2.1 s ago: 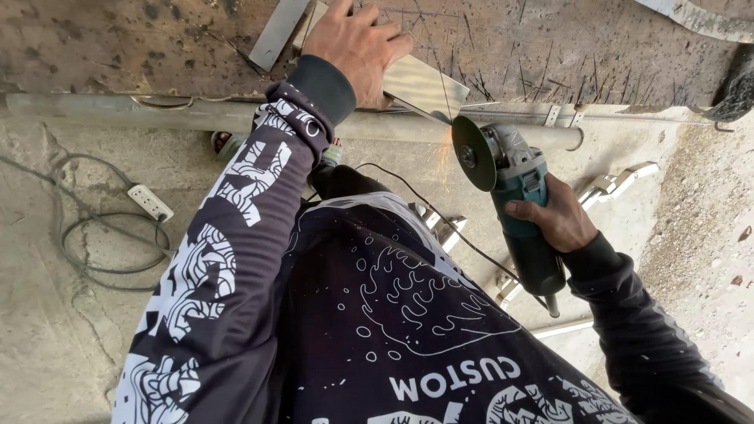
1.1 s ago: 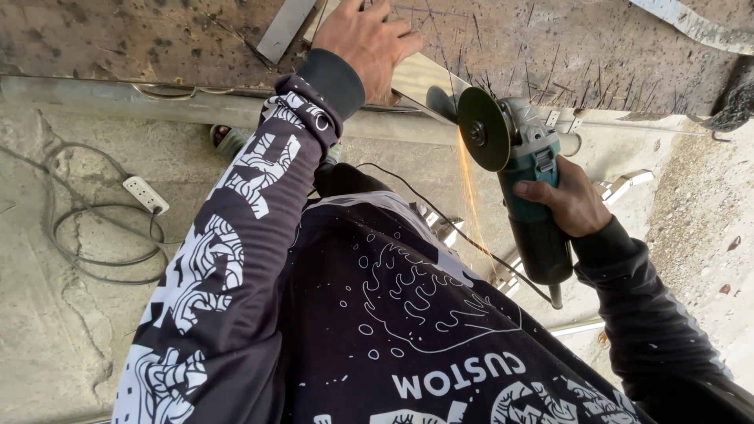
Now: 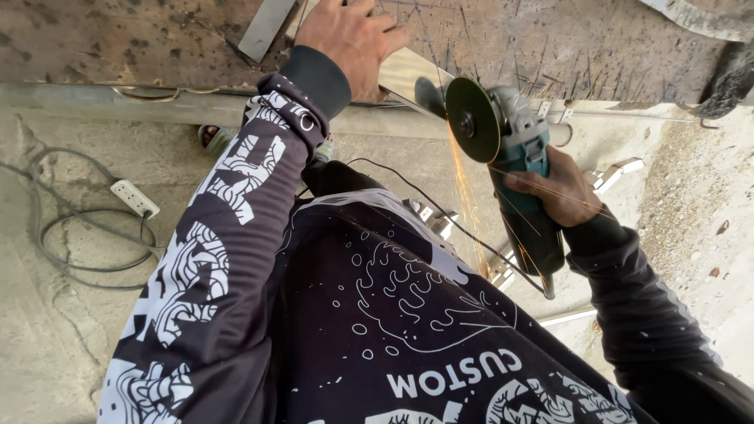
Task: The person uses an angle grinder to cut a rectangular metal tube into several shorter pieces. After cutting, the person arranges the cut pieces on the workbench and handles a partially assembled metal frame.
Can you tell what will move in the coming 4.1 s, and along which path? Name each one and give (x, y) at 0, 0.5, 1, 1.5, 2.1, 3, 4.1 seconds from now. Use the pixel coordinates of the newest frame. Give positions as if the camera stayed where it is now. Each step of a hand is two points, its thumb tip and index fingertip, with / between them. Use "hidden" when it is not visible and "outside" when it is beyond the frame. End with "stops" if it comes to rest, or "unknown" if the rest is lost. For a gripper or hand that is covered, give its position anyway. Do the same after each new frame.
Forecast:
teal angle grinder: (520, 172) (522, 163) (521, 154) (520, 141) (517, 124) (517, 183) (512, 184)
left hand: (387, 96)/(399, 35) (388, 97)/(400, 35) (390, 97)/(403, 33) (392, 98)/(406, 32) (392, 92)/(404, 33) (381, 42)/(396, 37) (376, 44)/(393, 38)
right hand: (508, 180)/(507, 164) (510, 167)/(509, 158) (509, 159)/(506, 146) (509, 147)/(506, 133) (503, 130)/(498, 120) (506, 187)/(505, 176) (500, 186)/(500, 176)

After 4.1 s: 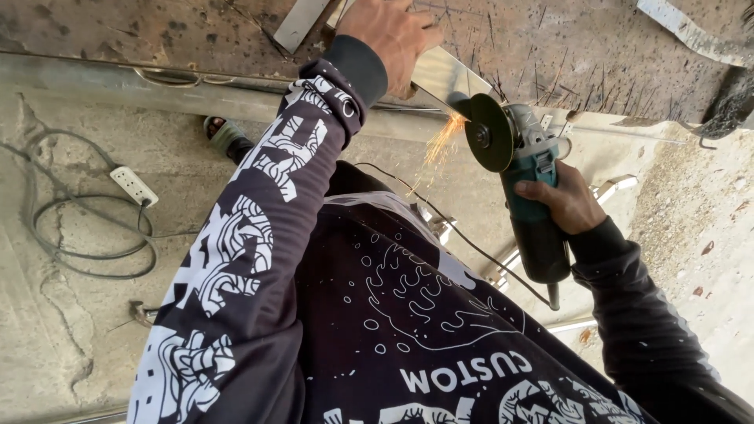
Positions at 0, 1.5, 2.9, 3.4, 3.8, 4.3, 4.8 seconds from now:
teal angle grinder: (529, 186) (535, 141) (537, 140) (565, 208) (527, 210) (518, 211) (517, 211)
short shiny rectangular metal tube: (416, 58) (412, 56) (411, 53) (417, 39) (411, 84) (447, 108) (450, 111)
left hand: (405, 42)/(420, 37) (418, 93)/(431, 34) (413, 51)/(430, 38) (374, 50)/outside (374, 99)/(372, 57) (418, 113)/(439, 76) (423, 110)/(439, 82)
right hand: (518, 188)/(516, 178) (525, 146)/(519, 134) (527, 146)/(521, 135) (583, 225)/(538, 182) (506, 214)/(506, 196) (501, 220)/(515, 198) (501, 218)/(514, 199)

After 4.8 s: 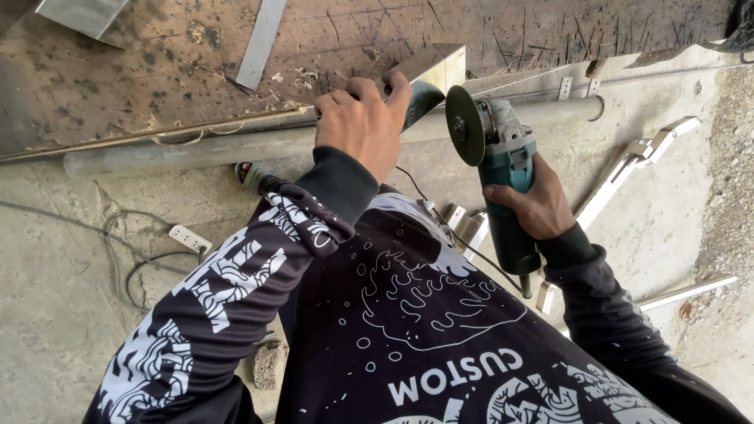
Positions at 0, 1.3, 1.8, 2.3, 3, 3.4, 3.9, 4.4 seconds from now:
teal angle grinder: (507, 179) (508, 164) (508, 175) (511, 162) (514, 155) (515, 150) (515, 141) (512, 166)
right hand: (489, 190)/(503, 168) (491, 176)/(503, 155) (493, 187)/(502, 167) (494, 176)/(505, 156) (495, 168)/(507, 149) (497, 164)/(507, 143) (496, 155)/(506, 134) (494, 181)/(504, 160)

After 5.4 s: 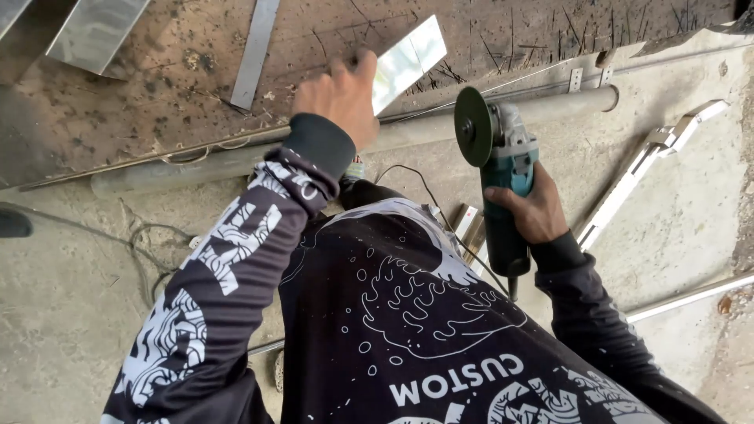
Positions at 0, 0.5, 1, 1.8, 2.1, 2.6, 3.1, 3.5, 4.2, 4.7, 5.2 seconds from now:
teal angle grinder: (508, 181) (512, 182) (500, 175) (505, 164) (507, 169) (510, 154) (510, 141) (510, 158) (510, 158) (512, 166) (513, 156)
short shiny rectangular metal tube: (383, 78) (385, 97) (394, 108) (395, 106) (395, 105) stops
left hand: (357, 107)/(358, 54) (412, 142)/(358, 89) (377, 122)/(369, 100) (386, 107)/(385, 91) (388, 104)/(384, 92) (388, 108)/(393, 97) (391, 108)/(394, 92) (390, 110)/(394, 97) (388, 107)/(398, 92) (396, 108)/(396, 92) (395, 108)/(399, 88)
right hand: (489, 191)/(500, 171) (497, 190)/(508, 171) (482, 189)/(496, 167) (487, 181)/(498, 156) (488, 182)/(501, 158) (490, 168)/(500, 141) (493, 155)/(505, 130) (494, 171)/(504, 151) (493, 175)/(500, 150) (494, 177)/(504, 161) (494, 168)/(508, 145)

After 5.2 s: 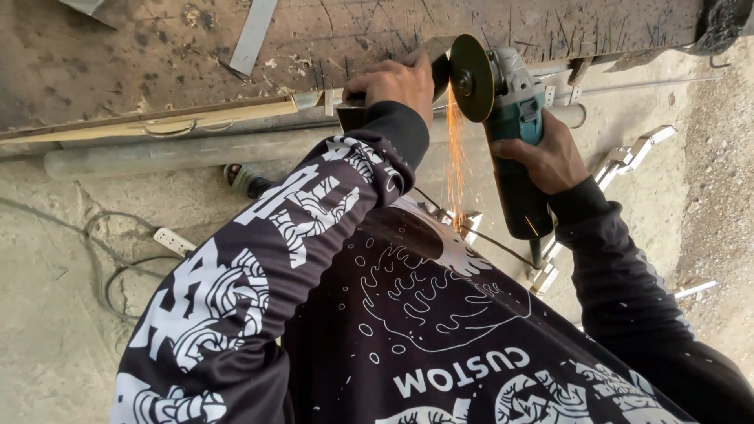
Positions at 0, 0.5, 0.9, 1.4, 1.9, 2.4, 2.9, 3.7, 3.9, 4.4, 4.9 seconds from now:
teal angle grinder: (515, 137) (512, 142) (520, 146) (498, 174) (497, 164) (500, 158) (503, 155) (510, 149) (510, 149) (504, 163) (506, 158)
left hand: (400, 86)/(405, 67) (396, 83)/(402, 68) (401, 86)/(388, 70) (396, 125)/(378, 82) (401, 110)/(391, 78) (405, 109)/(393, 79) (408, 107)/(391, 78) (408, 108)/(389, 80) (412, 110)/(392, 79) (412, 106)/(396, 76) (412, 109)/(396, 75)
right hand: (497, 147)/(509, 128) (496, 155)/(506, 138) (504, 161)/(514, 135) (472, 182)/(493, 162) (480, 174)/(493, 156) (482, 170)/(497, 150) (484, 168)/(499, 150) (493, 159)/(505, 142) (490, 159)/(504, 143) (486, 172)/(497, 156) (488, 167)/(500, 149)

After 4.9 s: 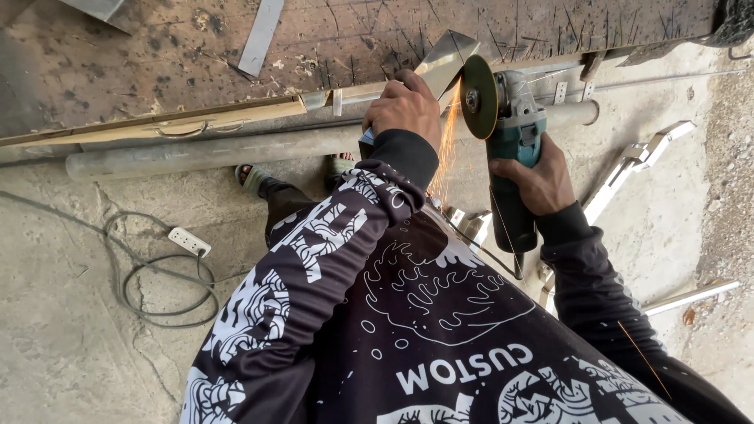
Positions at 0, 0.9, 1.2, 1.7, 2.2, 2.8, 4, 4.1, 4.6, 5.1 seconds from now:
teal angle grinder: (514, 154) (521, 167) (517, 180) (514, 153) (507, 159) (511, 160) (515, 143) (516, 138) (516, 126) (516, 121)
short shiny rectangular metal tube: (424, 86) (419, 80) (402, 80) (434, 65) (435, 90) stops
left hand: (419, 107)/(403, 73) (403, 109)/(386, 69) (396, 112)/(369, 88) (413, 117)/(401, 59) (419, 148)/(396, 96) (420, 150)/(396, 96) (422, 149)/(398, 100) stops
right hand: (495, 164)/(508, 146) (488, 177)/(509, 160) (492, 186)/(510, 169) (489, 154)/(508, 140) (479, 163)/(502, 154) (482, 165)/(505, 153) (485, 150)/(510, 140) (483, 142)/(509, 134) (480, 133)/(508, 125) (483, 128)/(510, 119)

